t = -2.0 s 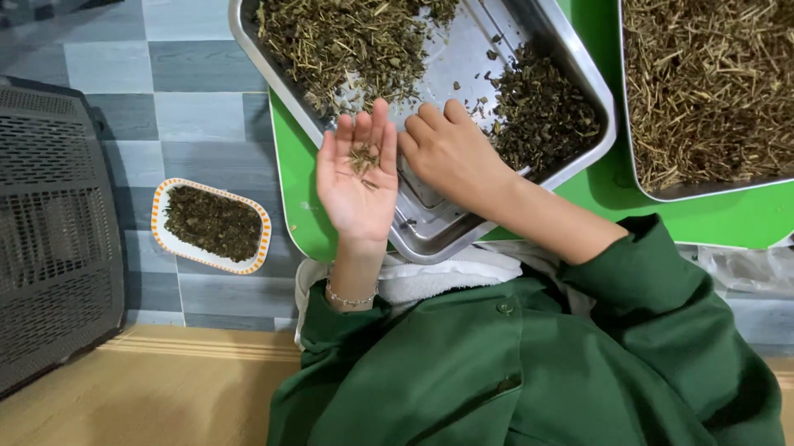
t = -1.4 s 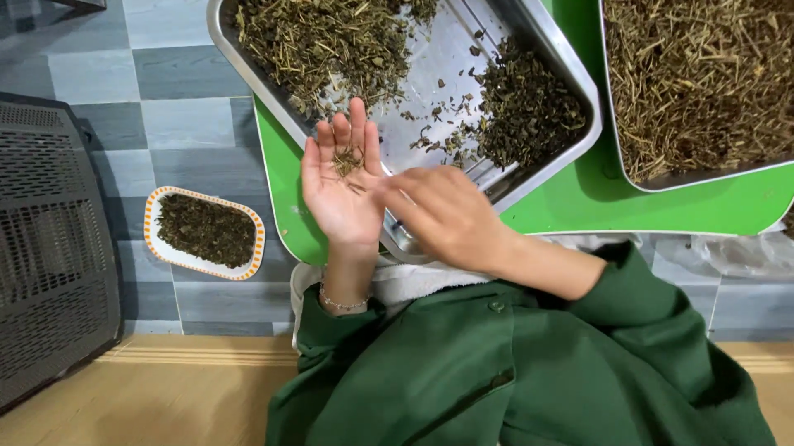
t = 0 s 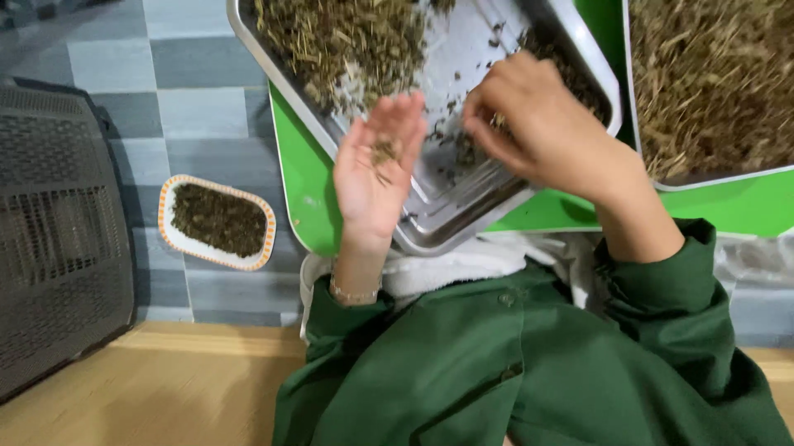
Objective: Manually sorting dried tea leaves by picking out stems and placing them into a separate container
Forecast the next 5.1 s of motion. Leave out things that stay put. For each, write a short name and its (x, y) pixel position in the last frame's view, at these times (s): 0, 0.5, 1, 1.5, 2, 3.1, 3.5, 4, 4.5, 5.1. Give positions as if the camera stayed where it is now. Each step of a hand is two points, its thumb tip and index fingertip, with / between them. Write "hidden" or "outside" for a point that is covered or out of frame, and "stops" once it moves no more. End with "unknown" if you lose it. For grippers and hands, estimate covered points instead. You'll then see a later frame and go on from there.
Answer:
small bunch of tan tea stems: (382, 154) (397, 151) (395, 154) (402, 154) (391, 153) stops
left hand: (358, 123)/(386, 108) (375, 122)/(404, 103) (374, 125)/(397, 109) (381, 124)/(410, 112) (366, 127)/(387, 104) (363, 128)/(381, 110) (365, 128)/(384, 112) stops
right hand: (466, 127)/(480, 126) (488, 96)/(480, 80) (482, 100)/(501, 103) (484, 114)/(490, 110) (414, 210)/(430, 122) (495, 146)/(486, 143) (486, 148)/(500, 145) (502, 140)/(494, 127) (489, 157)/(493, 154) (486, 139)/(481, 141)

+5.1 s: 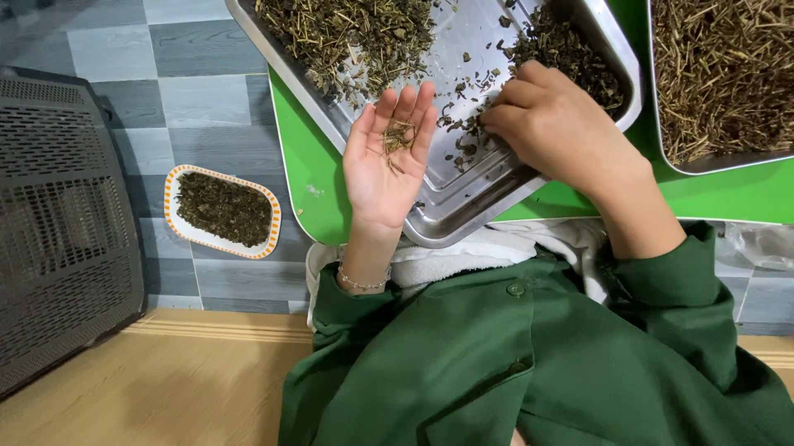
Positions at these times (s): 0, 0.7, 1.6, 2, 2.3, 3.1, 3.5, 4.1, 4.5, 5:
small bunch of tan tea stems: (397, 138) (398, 139) (420, 150) (436, 163) (438, 163) hidden hidden (436, 160) stops
left hand: (370, 109)/(392, 93) (374, 108)/(399, 96) (449, 138)/(456, 133) (449, 133)/(461, 132) (449, 130)/(462, 129) (455, 138)/(463, 135) (459, 144)/(466, 141) (453, 132)/(462, 134) (429, 117)/(468, 112) (427, 118)/(466, 114)
right hand: (493, 120)/(488, 122) (480, 130)/(478, 128) (461, 127)/(459, 130) (465, 128)/(465, 127) (468, 125)/(470, 123) (463, 131)/(463, 127) (466, 137)/(463, 133) (487, 118)/(486, 117) (460, 145)/(434, 143) (477, 129)/(457, 123)

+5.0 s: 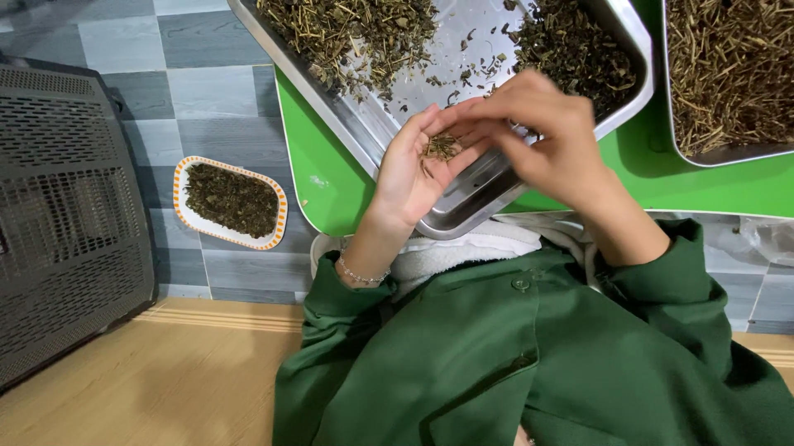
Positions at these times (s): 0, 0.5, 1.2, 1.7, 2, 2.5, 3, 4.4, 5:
small bunch of tan tea stems: (438, 149) (368, 133) (375, 132) (371, 131) (372, 134) (369, 132) (376, 116) hidden hidden
left hand: (434, 108)/(474, 103) (341, 97)/(378, 76) (348, 97)/(378, 80) (342, 99)/(371, 81) (343, 100)/(370, 84) (339, 98)/(367, 82) (345, 82)/(372, 64) outside (320, 109)/(346, 80)
right hand: (485, 118)/(465, 112) (410, 226)/(409, 126) (427, 161)/(472, 58) (446, 124)/(519, 14) (445, 110)/outside (459, 225)/(488, 119) (507, 258)/(534, 225) (654, 376)/(578, 324) (636, 388)/(640, 357)

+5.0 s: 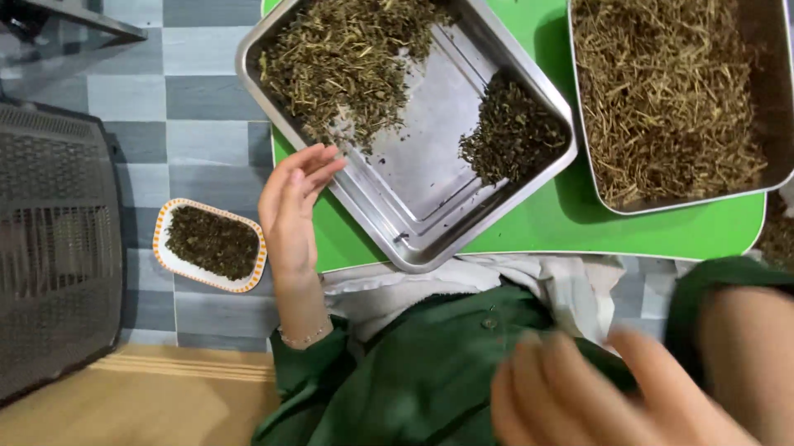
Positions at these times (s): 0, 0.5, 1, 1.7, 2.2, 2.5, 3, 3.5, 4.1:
clump of mixed dried tea leaves: hidden hidden hidden (334, 17) (361, 197) (353, 211) (363, 205) stops
left hand: (299, 172)/(321, 150) (299, 170)/(303, 138) (296, 161)/(289, 128) (306, 165)/(311, 138) (325, 161)/(334, 143) (337, 168)/(335, 151) (358, 165)/(352, 151) (380, 186)/(382, 180) (374, 176)/(378, 161)
right hand: (524, 373)/(528, 351) (472, 371)/(552, 352) (394, 33)/(359, 3) (339, 34)/(332, 11) (385, 194)/(374, 178) (408, 195)/(387, 183) (422, 197)/(421, 177) (419, 171)/(411, 170) (417, 171)/(431, 167)

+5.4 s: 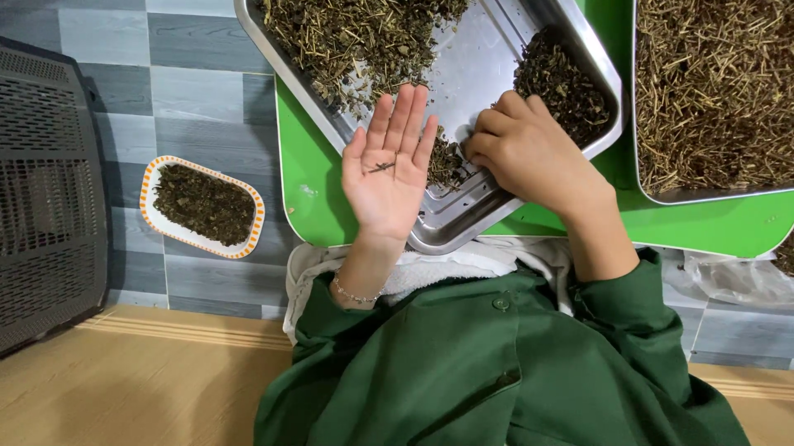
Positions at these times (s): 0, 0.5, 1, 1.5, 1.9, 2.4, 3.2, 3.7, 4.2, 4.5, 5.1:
small bunch of thin brown tea stems: (381, 166) (395, 165) (390, 165) (395, 166) (397, 164) (395, 163) (404, 161) stops
left hand: (363, 129)/(388, 99) (379, 124)/(418, 95) (368, 124)/(401, 94) (380, 125)/(415, 100) (383, 121)/(418, 100) (379, 122)/(411, 100) (389, 119)/(427, 103) (376, 123)/(408, 99) (379, 123)/(415, 99) stops
right hand: (473, 153)/(477, 153) (424, 171)/(415, 160) (471, 172)/(477, 160) (468, 166)/(475, 155) (479, 147)/(482, 133) (460, 148)/(473, 143) (470, 131)/(459, 128) (460, 134)/(477, 136) (439, 170)/(454, 157) (458, 205)/(466, 185) (465, 179)/(472, 173)

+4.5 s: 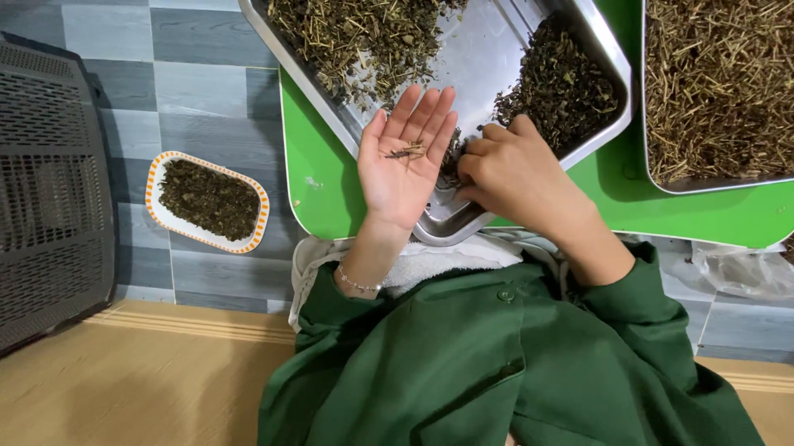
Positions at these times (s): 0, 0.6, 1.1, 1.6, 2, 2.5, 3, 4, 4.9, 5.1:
left hand: (382, 112)/(417, 87) (387, 111)/(421, 91) (402, 110)/(441, 90) (374, 112)/(408, 90) (372, 116)/(399, 99) (373, 116)/(398, 98) (385, 110)/(421, 95) (381, 113)/(407, 98) (389, 110)/(422, 96) (388, 112)/(421, 96)
right hand: (463, 197)/(471, 176) (471, 169)/(478, 162) (432, 141)/(433, 133) (464, 151)/(467, 143) (452, 163)/(461, 155) (465, 152)/(469, 156) (429, 154)/(436, 148) (462, 156)/(471, 156) (467, 155)/(467, 162) (474, 151)/(476, 154)

